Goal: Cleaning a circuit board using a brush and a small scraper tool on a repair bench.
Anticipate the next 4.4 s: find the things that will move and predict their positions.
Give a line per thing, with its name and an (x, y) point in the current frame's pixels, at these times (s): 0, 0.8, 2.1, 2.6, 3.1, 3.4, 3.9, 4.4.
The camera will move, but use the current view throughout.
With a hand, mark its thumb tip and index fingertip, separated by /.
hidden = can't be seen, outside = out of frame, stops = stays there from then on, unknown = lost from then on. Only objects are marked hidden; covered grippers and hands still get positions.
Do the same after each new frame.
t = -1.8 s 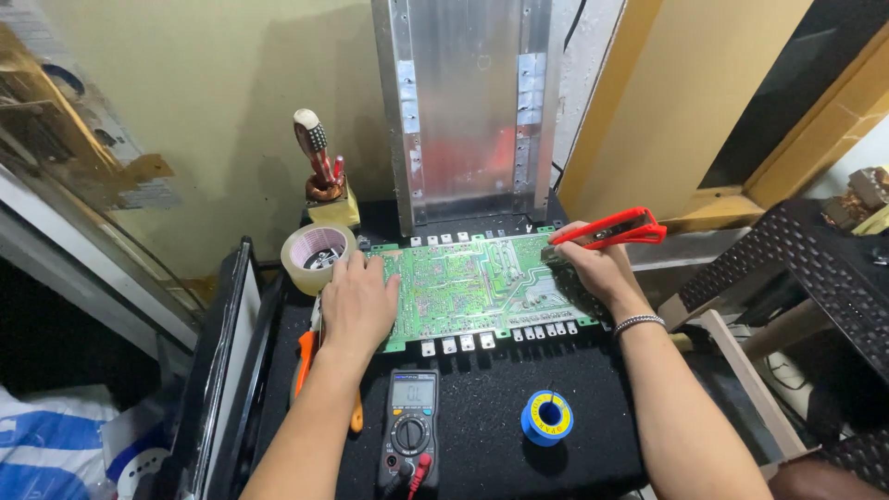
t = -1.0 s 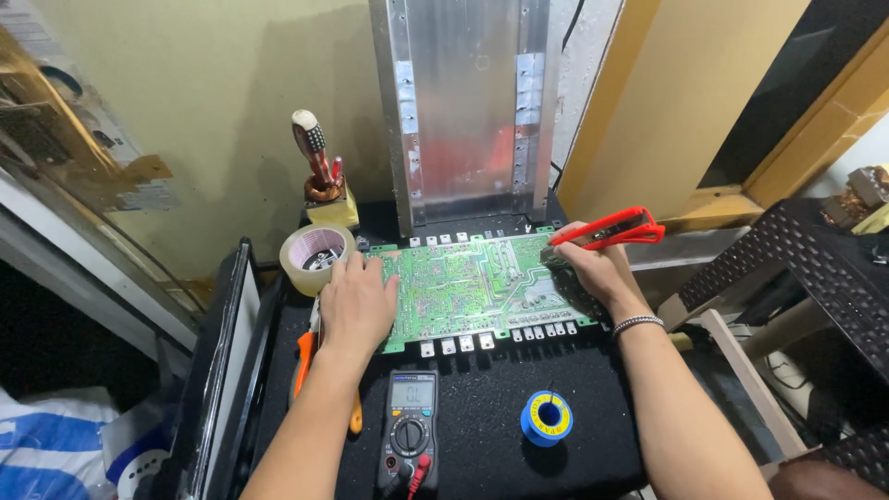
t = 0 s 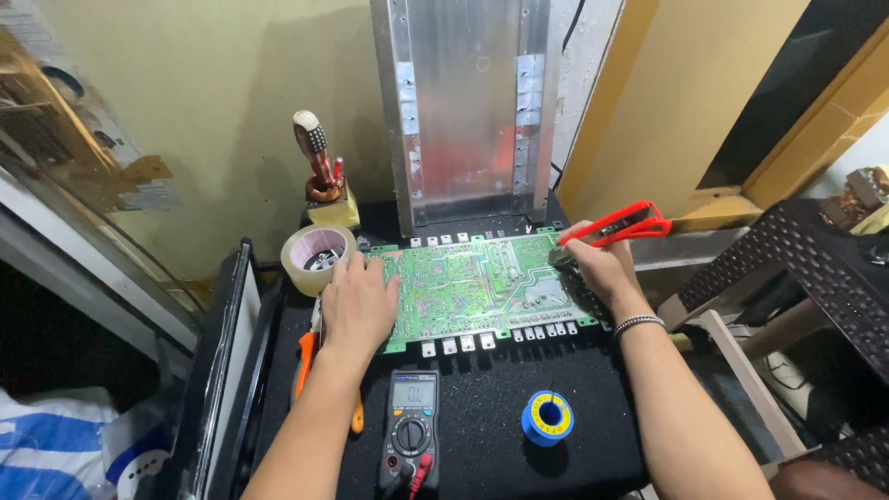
red utility knife: (614, 225) (651, 238) (626, 229) (587, 241) (552, 253) (548, 249) (552, 248) (559, 240)
right hand: (562, 249)/(557, 238) (604, 217)/(600, 205) (579, 243)/(573, 235) (530, 251)/(521, 242) (498, 264)/(492, 256) (498, 260)/(492, 255) (500, 258)/(494, 254) (505, 265)/(498, 258)

